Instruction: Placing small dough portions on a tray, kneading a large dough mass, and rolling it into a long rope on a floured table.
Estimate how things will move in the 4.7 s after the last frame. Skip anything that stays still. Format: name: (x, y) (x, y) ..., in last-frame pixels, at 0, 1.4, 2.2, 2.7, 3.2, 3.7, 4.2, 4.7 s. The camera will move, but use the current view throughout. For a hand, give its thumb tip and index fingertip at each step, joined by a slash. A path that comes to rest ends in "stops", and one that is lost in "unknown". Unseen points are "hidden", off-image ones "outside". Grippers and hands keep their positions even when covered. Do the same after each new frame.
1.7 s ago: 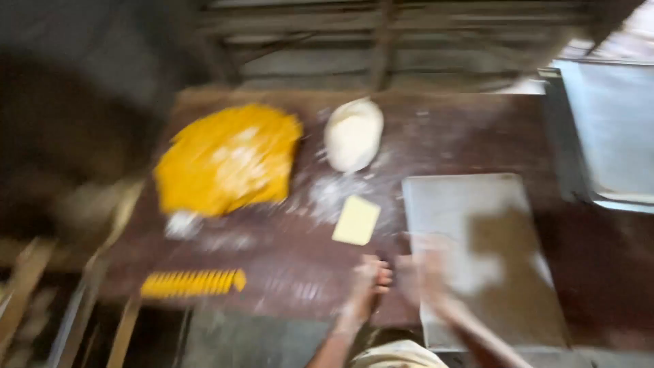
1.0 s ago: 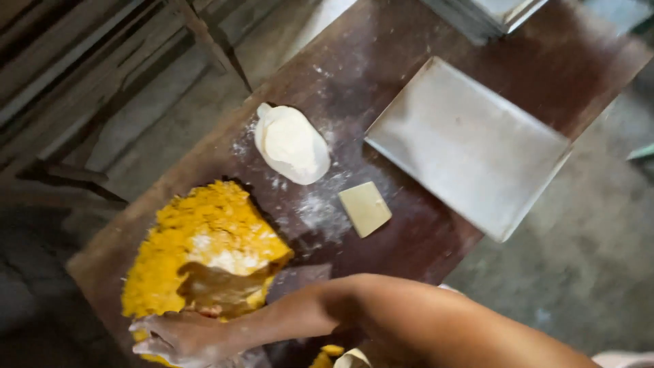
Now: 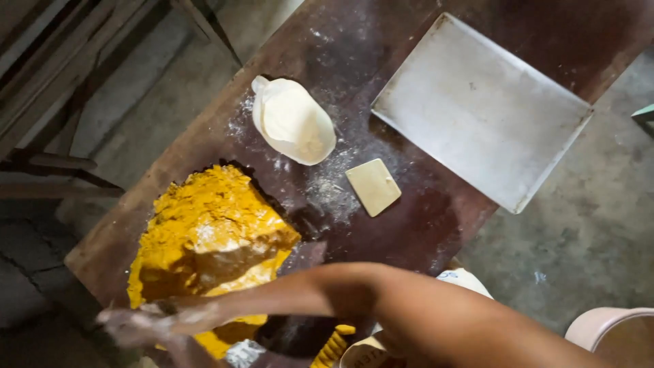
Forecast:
small yellow dough piece: hidden (328, 323) (328, 323) (328, 323) (328, 323) (336, 320) (384, 243) (395, 248)
small yellow dough piece: hidden (325, 331) (325, 331) (325, 331) (328, 339) (330, 347) (344, 259) (344, 259)
small yellow dough piece: hidden (325, 343) (325, 343) hidden hidden hidden (318, 298) (336, 307)
left hand: (79, 366)/(101, 353) (444, 213)/(442, 214) (302, 158)/(308, 159) (292, 166)/(294, 158) (329, 321)/(314, 317) (332, 348)/(324, 343) (319, 304)/(318, 302) (338, 314)/(327, 306)
right hand: (137, 319)/(115, 304) (481, 112)/(469, 95) (266, 118)/(271, 101) (326, 148)/(310, 139) (359, 266)/(359, 262) (349, 322)/(332, 321) (384, 256)/(379, 241) (401, 264)/(389, 245)

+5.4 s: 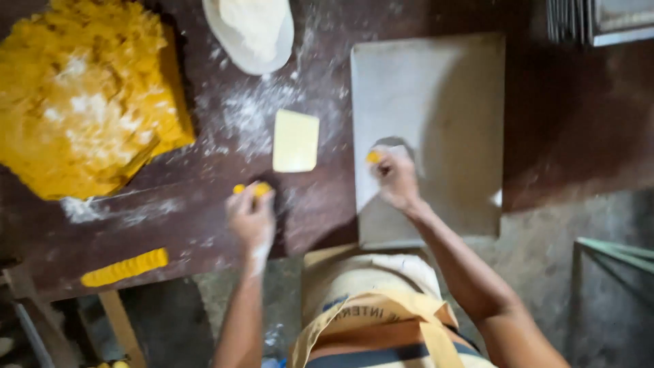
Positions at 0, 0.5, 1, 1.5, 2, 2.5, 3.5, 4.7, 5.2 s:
small yellow dough piece: (373, 157) (405, 57) (386, 55) stops
small yellow dough piece: (239, 189) (239, 189) (239, 189) (239, 189) (245, 186) (273, 209) (438, 54) (441, 47) (441, 47)
small yellow dough piece: (261, 189) (372, 65) (371, 60) (350, 60) stops
small yellow dough piece: (162, 258) (162, 258) (162, 258) (162, 258) (165, 251) (177, 245) (411, 54) stops
left hand: (269, 192)/(257, 186) (380, 66)/(369, 54) (377, 65)/(366, 55) (322, 188)/(320, 177) (167, 268)/(157, 246) (186, 256)/(171, 237) (419, 60)/(407, 50) (386, 98)/(369, 65) (203, 294)/(203, 291)
right hand: (368, 170)/(372, 169) (402, 67)/(409, 49) (417, 73)/(430, 43) (469, 109)/(476, 115) (241, 203)/(236, 174) (271, 219)/(265, 196) (431, 65)/(441, 45) (430, 74)/(454, 47) (194, 258)/(199, 240)

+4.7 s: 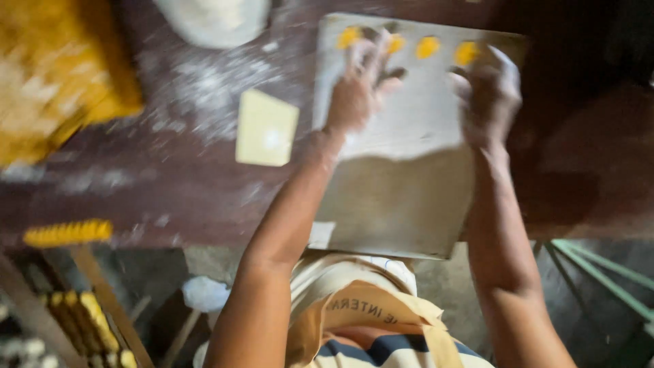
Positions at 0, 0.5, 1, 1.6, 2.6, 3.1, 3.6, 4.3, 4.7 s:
small yellow dough piece: hidden (95, 216) (117, 213) (286, 193) (519, 50) (525, 52) stops
small yellow dough piece: hidden (85, 216) (115, 211) (286, 184) (349, 66) stops
small yellow dough piece: hidden (89, 209) (89, 209) (89, 209) (89, 209) (89, 209) (89, 209) (167, 212) (336, 156)
small yellow dough piece: hidden (81, 210) (81, 210) (81, 210) (81, 210) (81, 210) (81, 210) (172, 203) (334, 148)
left hand: (393, 86)/(382, 40) (154, 255)/(154, 252) (114, 239)/(109, 233) (291, 193)/(292, 168) (355, 75)/(344, 55) (362, 98)/(329, 57) (165, 256)/(165, 247) (165, 215)/(167, 195) (335, 162)/(338, 133)
right hand: (453, 77)/(496, 48) (142, 224)/(149, 204) (130, 217)/(121, 192) (291, 194)/(298, 178) (504, 63)/(517, 58) (493, 69)/(552, 41) (126, 215)/(136, 190) (184, 216)/(177, 194) (337, 158)/(340, 137)

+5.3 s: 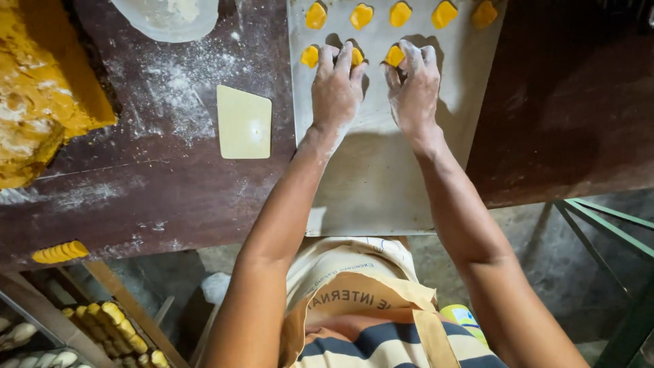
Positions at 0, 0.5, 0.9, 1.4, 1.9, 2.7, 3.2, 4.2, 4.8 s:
small yellow dough piece: (394, 56) (378, 63) stops
small yellow dough piece: (356, 56) (340, 66) stops
small yellow dough piece: (81, 248) (81, 248) (81, 248) (98, 258) (270, 198) (447, 62) hidden hidden (449, 63)
small yellow dough piece: (73, 250) (73, 250) (73, 250) (91, 260) (267, 191) (412, 60) hidden hidden (411, 62)
small yellow dough piece: (65, 251) (65, 251) (65, 251) (65, 251) (65, 251) (65, 251) (80, 255) (113, 263) (321, 131)
small yellow dough piece: (58, 254) (58, 254) (58, 254) (58, 254) (58, 254) (58, 254) (69, 259) (97, 273) (295, 129)
left hand: (367, 65)/(351, 42) (330, 155)/(311, 127) (150, 284)/(154, 288) (93, 263)/(89, 255) (270, 196)/(271, 174) (416, 68)/(409, 52) (284, 196)/(275, 180) (122, 250)/(112, 236) (309, 137)/(301, 123)
right hand: (389, 65)/(403, 40) (401, 112)/(403, 93) (103, 254)/(113, 228) (96, 263)/(88, 244) (268, 203)/(270, 187) (442, 67)/(454, 55) (381, 124)/(398, 118) (110, 272)/(107, 259) (316, 135)/(321, 131)

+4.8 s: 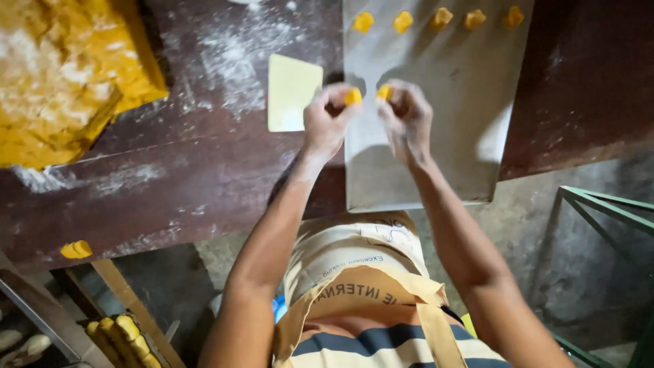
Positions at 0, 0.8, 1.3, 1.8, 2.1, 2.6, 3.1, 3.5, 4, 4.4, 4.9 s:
small yellow dough piece: (384, 93) (394, 60) stops
small yellow dough piece: (353, 97) (363, 59) stops
small yellow dough piece: (84, 248) (84, 248) (84, 248) (112, 231) (195, 203) (445, 91) (459, 61) (453, 55) stops
small yellow dough piece: (75, 249) (75, 249) (75, 249) (103, 237) (192, 197) (412, 87) (426, 60) (418, 57) stops
small yellow dough piece: (66, 251) (66, 251) (66, 251) (66, 251) (66, 251) (66, 251) (66, 251) (66, 251) (77, 248) (258, 211) (448, 123)
left hand: (366, 106)/(355, 93) (372, 86)/(354, 55) (179, 280)/(176, 272) (157, 276)/(155, 274) (192, 206)/(185, 186) (422, 92)/(415, 84) (436, 65)/(428, 55) (366, 140)/(359, 122) (82, 241)/(52, 244) (264, 208)/(259, 202) (431, 139)/(418, 122)
right hand: (378, 98)/(384, 93) (395, 84)/(413, 50) (118, 246)/(115, 228) (106, 249)/(102, 229) (194, 221)/(188, 179) (443, 96)/(447, 86) (463, 69)/(474, 53) (444, 95)/(469, 68) (386, 179)/(398, 173) (268, 239)/(261, 219) (440, 140)/(449, 139)

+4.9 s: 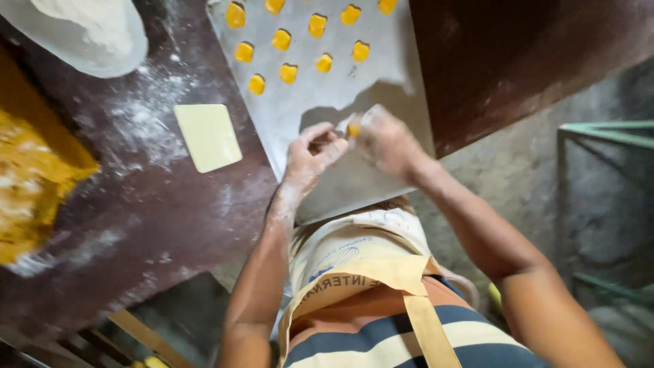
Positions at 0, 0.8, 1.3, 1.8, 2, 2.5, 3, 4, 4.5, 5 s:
metal baking tray: (327, 92) (327, 92) (327, 92) (333, 122) (381, 93) outside outside hidden hidden hidden
small yellow dough piece: (353, 130) (394, 40) (394, 44) (394, 44) (394, 44) (394, 44) hidden hidden hidden hidden
left hand: (347, 146)/(336, 131) (279, 191)/(271, 188) (265, 220)/(259, 212) (296, 204)/(294, 203) (314, 194)/(327, 197) outside (413, 78)/(432, 72) (239, 336)/(229, 325) (251, 322)/(259, 317) (224, 303)/(225, 298)
right hand: (352, 146)/(359, 144) (396, 46)/(395, 32) (392, 48)/(401, 32) (426, 145)/(432, 154) (496, 110)/(485, 129) outside (462, 89)/(464, 100) (125, 24)/outside outside (192, 191)/(176, 186)

